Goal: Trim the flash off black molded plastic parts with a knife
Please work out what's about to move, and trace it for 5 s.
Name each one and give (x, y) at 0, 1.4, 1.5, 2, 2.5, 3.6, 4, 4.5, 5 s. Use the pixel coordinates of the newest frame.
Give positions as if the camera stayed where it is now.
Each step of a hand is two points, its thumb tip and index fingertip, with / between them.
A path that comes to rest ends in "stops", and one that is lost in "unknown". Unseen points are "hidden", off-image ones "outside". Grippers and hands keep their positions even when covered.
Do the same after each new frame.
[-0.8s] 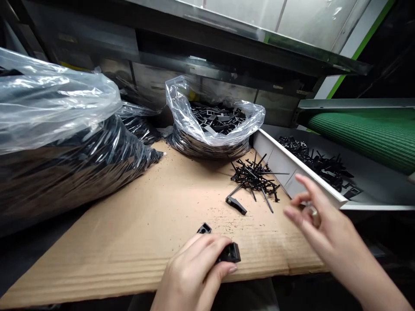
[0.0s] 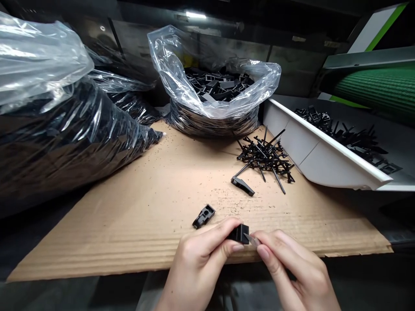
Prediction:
metal trimming knife: (255, 242) (290, 278) (295, 267) (253, 231) (249, 230) (252, 239) (252, 243) (262, 254) (259, 239)
black plastic latch body: (239, 234) (243, 237) (239, 235) (233, 233) (232, 232) (240, 243) (241, 247) (239, 236) (237, 232)
left hand: (233, 240)/(246, 225) (237, 243)/(249, 231) (237, 241)/(246, 225) (238, 240)/(247, 230) (237, 238)/(250, 231) (225, 244)/(245, 235) (230, 248)/(254, 240) (242, 247)/(248, 233) (240, 245)/(242, 225)
right hand: (262, 254)/(248, 246) (274, 248)/(266, 280) (283, 241)/(274, 260) (264, 245)/(253, 236) (262, 244)/(250, 232) (258, 250)/(251, 259) (250, 243)/(259, 271) (256, 258)/(250, 271) (262, 253)/(252, 237)

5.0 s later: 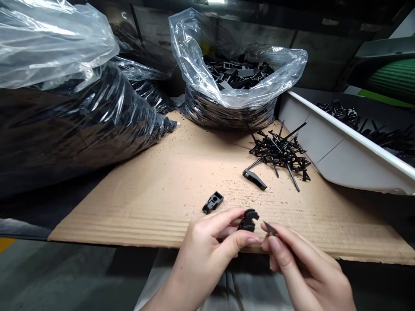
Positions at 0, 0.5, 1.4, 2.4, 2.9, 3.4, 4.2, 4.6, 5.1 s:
metal trimming knife: (271, 230) (265, 229) (286, 240) hidden hidden (265, 232) (283, 242) (261, 227) (281, 236)
black plastic latch body: (213, 202) (213, 202) (213, 202) (213, 202) (218, 199) (244, 218) (247, 223) (248, 225) (244, 219)
left hand: (252, 233)/(254, 214) (244, 222)/(258, 239) (243, 218)/(252, 239) unknown
right hand: (274, 243)/(264, 226) (273, 243)/(261, 235) (266, 236)/(264, 230) unknown

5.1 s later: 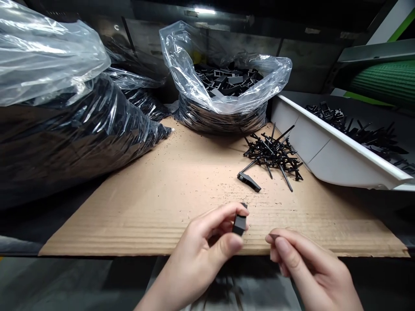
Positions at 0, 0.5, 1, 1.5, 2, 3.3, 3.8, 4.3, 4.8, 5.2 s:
metal trimming knife: (274, 238) (257, 219) (257, 219) (256, 238) (263, 230) (278, 253) (277, 242) (291, 211) (267, 212) (247, 213)
black plastic latch body: (239, 222) (243, 220) (243, 221) (245, 231) (246, 231) (246, 227) (224, 216) hidden hidden hidden
long black plastic lever: (249, 181) (249, 181) (249, 181) (249, 181) (249, 181) (249, 181) (249, 181) (246, 180) (235, 208) (234, 212)
left hand: (247, 233)/(252, 218) (245, 225)/(257, 221) (243, 223)/(257, 221) (242, 228)/(258, 224) (235, 230)/(256, 226) (243, 235)/(252, 225) (213, 225)/(222, 199) unknown
right hand: (278, 244)/(269, 246) (270, 235)/(257, 223) (270, 235)/(256, 221) (251, 247)/(251, 273) (268, 246)/(261, 249) (277, 225)/(274, 239) (259, 235)/(254, 224) (260, 185)/(257, 193) (255, 248)/(253, 216) (255, 220)/(246, 221)

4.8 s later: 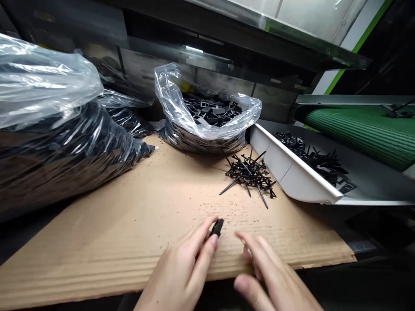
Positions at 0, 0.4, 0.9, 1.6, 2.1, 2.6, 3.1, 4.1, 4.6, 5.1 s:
metal trimming knife: (246, 231) (228, 234) (226, 235) (228, 225) (242, 239) (235, 248) (222, 226) (227, 249) (224, 245) (219, 253)
long black plastic lever: (217, 229) (216, 233) (215, 230) (215, 231) (214, 240) (209, 230) (209, 235) (207, 242) (206, 248) (203, 254)
left hand: (217, 240)/(224, 219) (213, 240)/(219, 244) (212, 242)/(218, 244) (213, 239)/(219, 241) (209, 234)/(223, 229) (210, 233)/(220, 237) (205, 241)/(220, 235) (206, 236)/(212, 261) (206, 239)/(214, 263) (204, 239)/(209, 270)
right hand: (234, 270)/(234, 236) (236, 241)/(227, 243) (235, 240)/(229, 246) (236, 230)/(233, 242) (229, 243)/(223, 243) (233, 257)/(224, 235) (228, 241)/(221, 234) (232, 262)/(223, 255) (231, 260)/(221, 254) (224, 263)/(213, 270)

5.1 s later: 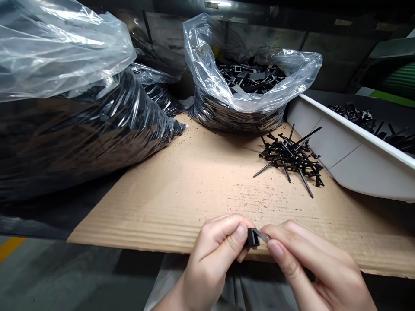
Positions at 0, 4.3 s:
metal trimming knife: (263, 237) (306, 218)
left hand: (247, 221)/(252, 251) (210, 230)/(218, 207)
right hand: (271, 249)/(258, 252) (237, 206)/(222, 200)

